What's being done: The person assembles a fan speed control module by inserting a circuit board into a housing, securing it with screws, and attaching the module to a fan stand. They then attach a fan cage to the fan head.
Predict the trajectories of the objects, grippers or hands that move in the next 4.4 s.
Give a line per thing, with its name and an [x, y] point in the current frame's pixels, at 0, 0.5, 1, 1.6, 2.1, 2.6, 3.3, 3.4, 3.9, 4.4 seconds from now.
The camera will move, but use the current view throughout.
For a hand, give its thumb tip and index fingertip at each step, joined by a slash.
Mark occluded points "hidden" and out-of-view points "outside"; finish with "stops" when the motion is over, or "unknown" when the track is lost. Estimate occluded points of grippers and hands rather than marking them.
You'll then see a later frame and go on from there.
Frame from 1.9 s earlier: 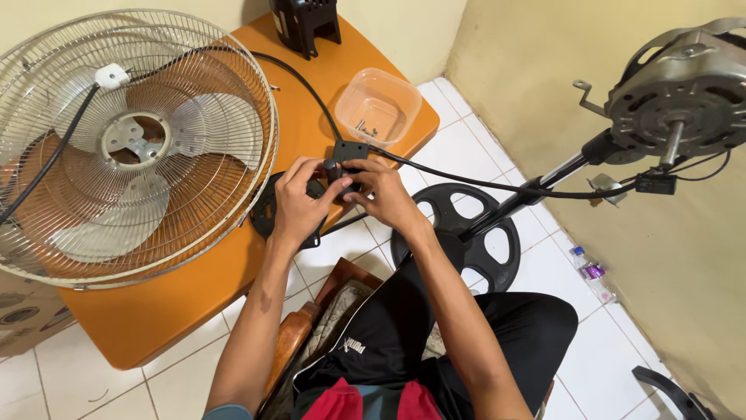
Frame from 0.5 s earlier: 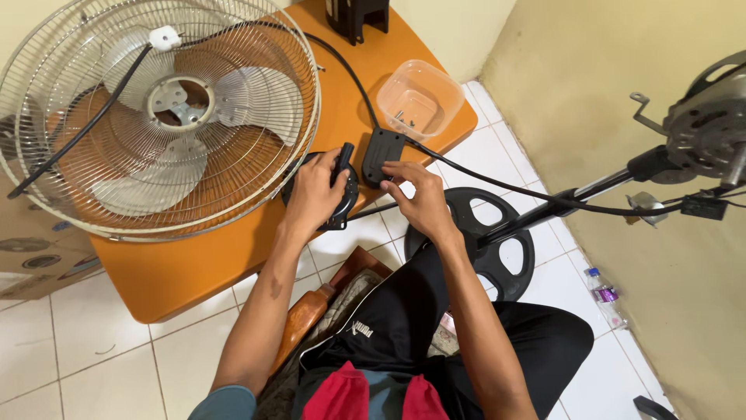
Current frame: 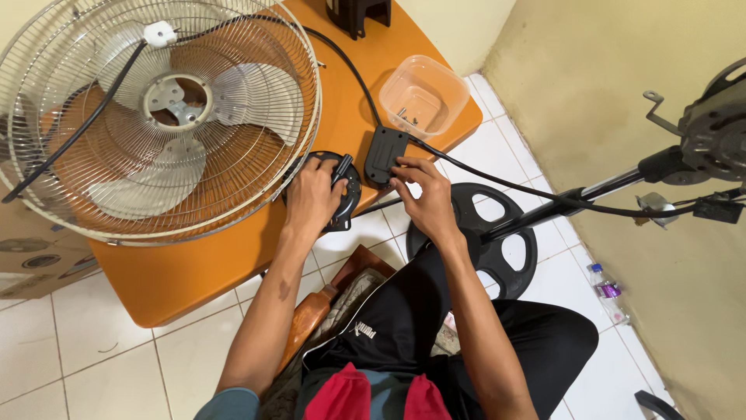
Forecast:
black-handled screwdriver: [337, 175] [323, 182] stops
left hand: [344, 182]/[332, 162] [424, 206]/[419, 142] [527, 224]/[526, 150] [672, 354]/[695, 302] [707, 349]/[734, 319] [650, 205]/[647, 153] [652, 111]/[659, 76] [656, 108]/[657, 84] [607, 104]/[619, 83] [367, 83]/[343, 99]
right hand: [393, 181]/[393, 171] [436, 194]/[420, 151] [528, 259]/[507, 200] [726, 370]/[726, 301] [731, 392]/[733, 326] [715, 281]/outside [716, 171]/outside [723, 169]/outside [721, 171]/outside [452, 127]/[462, 131]

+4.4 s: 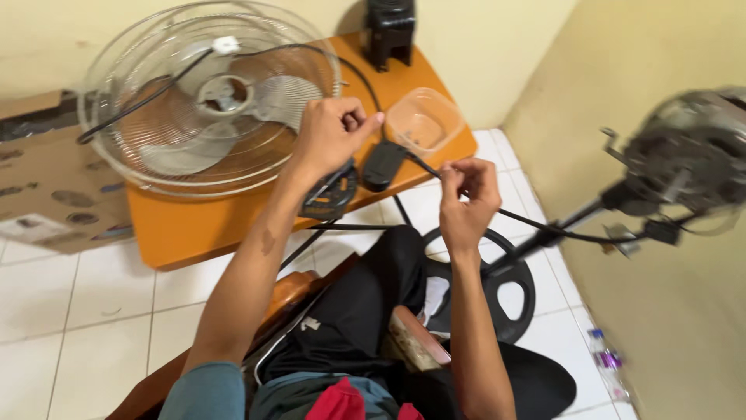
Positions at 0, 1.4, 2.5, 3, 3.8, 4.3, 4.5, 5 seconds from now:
wire rear fan cage with center ring: [224, 94] [227, 71] [360, 8] outside outside outside outside outside
black power cord with white plug: [225, 45] [225, 45] [266, 56] [288, 82] [307, 129] stops
left hand: [380, 116]/[359, 126] [287, 152]/[282, 132] [291, 112]/[260, 76] [278, 104]/[264, 76] [361, 127]/[366, 116] [368, 128]/[369, 110] [367, 131]/[363, 106] [366, 124]/[325, 88]
right hand: [448, 164]/[456, 169] [353, 104]/[359, 104] [516, 98]/[530, 93] [543, 112]/[561, 109] [474, 142]/[504, 124] [478, 143]/[523, 111] [492, 141]/[540, 109] [514, 147]/[568, 121]

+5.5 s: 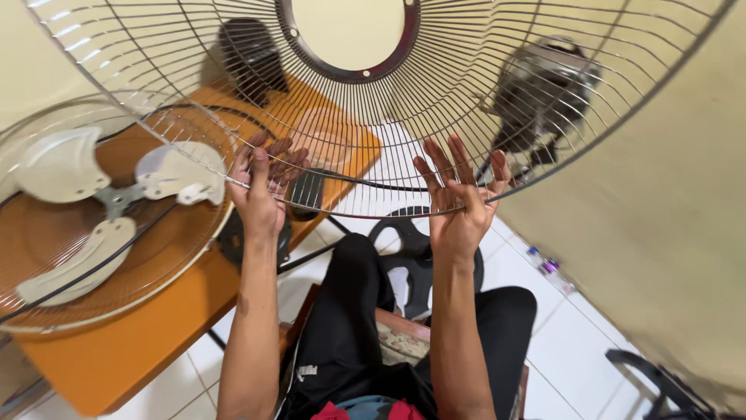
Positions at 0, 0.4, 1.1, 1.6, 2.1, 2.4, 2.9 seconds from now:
wire rear fan cage with center ring: [349, 23] [513, 67] [520, 103] stops
left hand: [260, 150]/[268, 135] [362, 148]/[371, 140] [394, 153]/[400, 146] [397, 153]/[355, 123] [455, 180]/[456, 145] [497, 180]/[488, 133] [503, 132]/[528, 112]
right hand: [455, 183]/[497, 150] [562, 200]/[576, 196] [545, 208]/[564, 213] [542, 205]/[557, 211] [537, 206]/[551, 209] [532, 207]/[545, 208] [522, 206]/[534, 208]

